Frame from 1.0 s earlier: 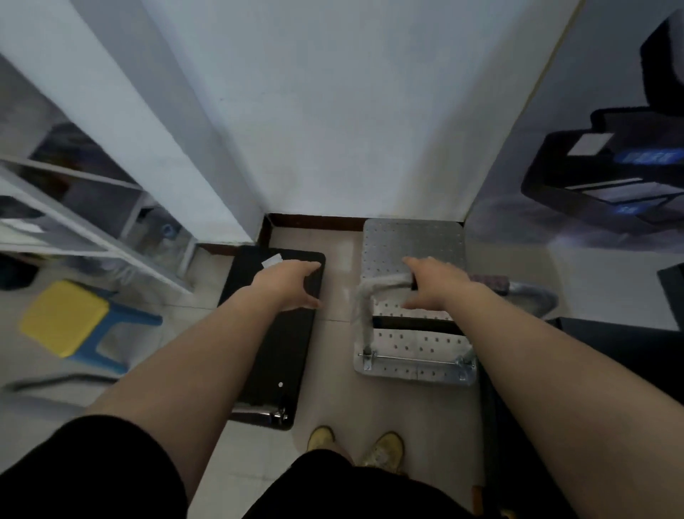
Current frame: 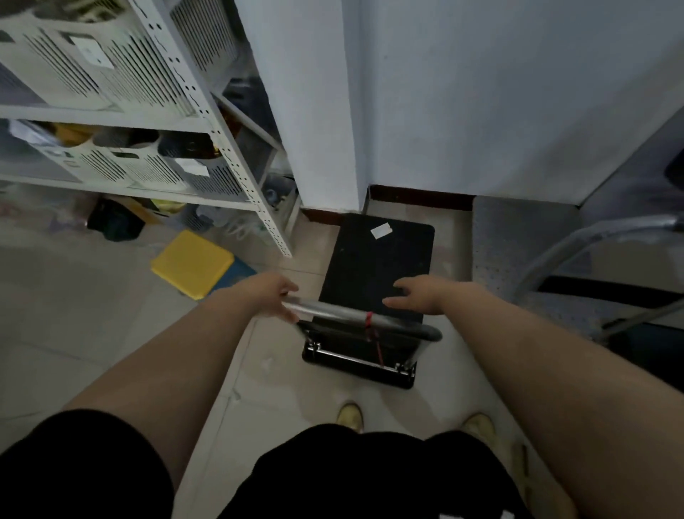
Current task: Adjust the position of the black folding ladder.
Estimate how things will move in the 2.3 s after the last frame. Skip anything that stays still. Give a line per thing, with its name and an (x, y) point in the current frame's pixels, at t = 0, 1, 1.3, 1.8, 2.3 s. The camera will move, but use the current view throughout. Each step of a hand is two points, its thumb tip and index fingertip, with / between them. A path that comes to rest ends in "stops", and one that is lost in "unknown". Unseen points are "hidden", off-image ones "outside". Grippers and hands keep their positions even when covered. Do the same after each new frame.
black folding platform cart with metal handle: (371, 296) (367, 319) (386, 312) (425, 293) (460, 261)
left hand: (299, 321)/(295, 287) (319, 322)/(330, 319) (341, 317)/(354, 313) (384, 304)/(393, 301) (414, 271)/(416, 267)
right hand: (383, 300)/(396, 284) (419, 364)/(428, 357) (441, 361)/(451, 356) (493, 333)/(495, 326) (520, 289)/(519, 283)

